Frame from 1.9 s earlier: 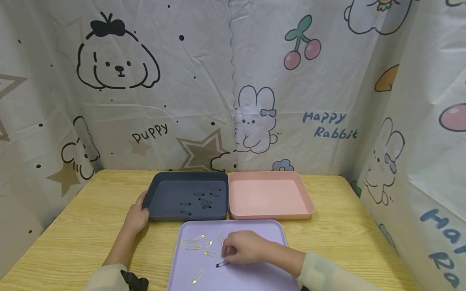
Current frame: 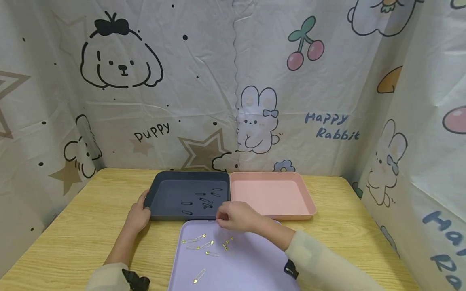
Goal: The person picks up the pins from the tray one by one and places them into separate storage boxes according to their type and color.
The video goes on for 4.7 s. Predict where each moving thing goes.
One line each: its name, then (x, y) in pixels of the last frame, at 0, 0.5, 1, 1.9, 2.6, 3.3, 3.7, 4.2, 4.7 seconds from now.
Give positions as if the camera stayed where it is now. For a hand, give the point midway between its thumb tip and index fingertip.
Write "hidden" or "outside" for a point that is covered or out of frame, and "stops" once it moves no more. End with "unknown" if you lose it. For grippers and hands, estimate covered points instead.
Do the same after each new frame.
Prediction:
black safety pin: (213, 220) (197, 209) (182, 200) (174, 201) (176, 209) stops
right hand: (219, 220) (200, 206) (188, 198) (179, 201) (180, 198) (195, 189) (205, 185) (227, 181) (250, 180)

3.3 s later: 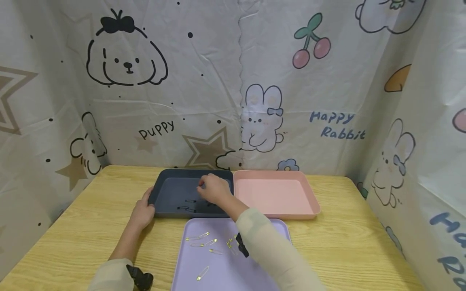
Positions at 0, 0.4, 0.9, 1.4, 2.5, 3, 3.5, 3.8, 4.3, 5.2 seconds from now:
left hand: (153, 194) (153, 194) (153, 194) (153, 195) (153, 194) (153, 194) (156, 191) (155, 190) (154, 184) (198, 221)
right hand: (199, 187) (209, 183) (231, 179) (253, 179) (305, 183) (307, 190) stops

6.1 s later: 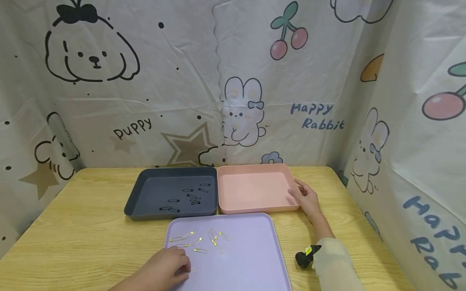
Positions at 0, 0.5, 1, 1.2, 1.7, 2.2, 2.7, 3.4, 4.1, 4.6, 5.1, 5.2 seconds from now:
gold safety pin: (188, 274) (187, 275) (188, 274) (192, 259) (202, 224) (214, 196) (226, 185) (231, 177) (235, 182) (238, 186) stops
left hand: (188, 273) (182, 274) (182, 271) (186, 258) (196, 223) (206, 199) (220, 187) (224, 176) (229, 180) (233, 184) stops

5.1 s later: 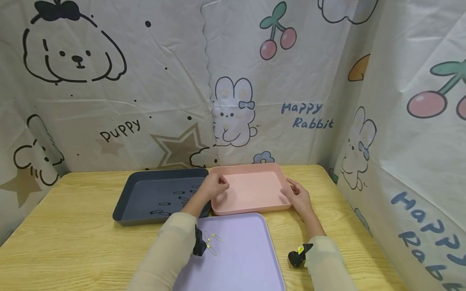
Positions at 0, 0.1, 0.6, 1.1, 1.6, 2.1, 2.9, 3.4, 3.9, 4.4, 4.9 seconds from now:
gold safety pin: (232, 189) (232, 189) (232, 191) (241, 198) stops
left hand: (227, 185) (227, 185) (227, 185) (229, 183) (226, 186) (218, 195) (189, 223) (173, 235) (168, 243) stops

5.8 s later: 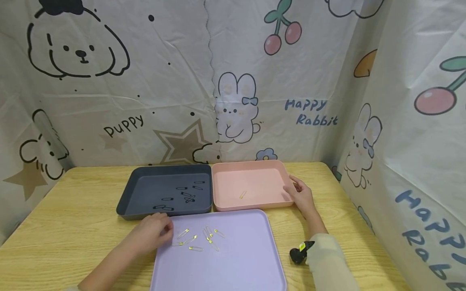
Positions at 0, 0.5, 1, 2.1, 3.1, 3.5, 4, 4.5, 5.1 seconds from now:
gold safety pin: (176, 232) (181, 223) (187, 211) (201, 196) (218, 183) (227, 180) (232, 179) (235, 179) (237, 182)
left hand: (172, 229) (178, 222) (183, 213) (196, 198) (214, 181) (222, 178) (226, 176) (230, 177) (233, 178)

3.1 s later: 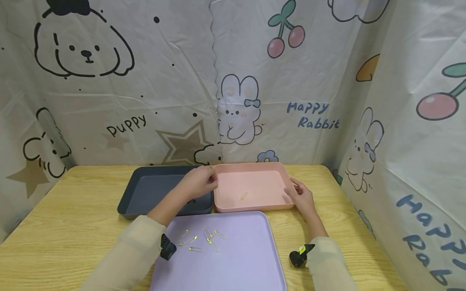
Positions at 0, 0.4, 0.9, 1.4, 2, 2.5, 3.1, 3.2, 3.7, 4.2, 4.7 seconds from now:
gold safety pin: (220, 184) (228, 181) (233, 180) (236, 181) (238, 184) (237, 188) stops
left hand: (215, 182) (223, 179) (228, 177) (231, 178) (234, 179) (236, 179) (232, 183) (231, 184) (225, 192) (219, 200) (210, 211)

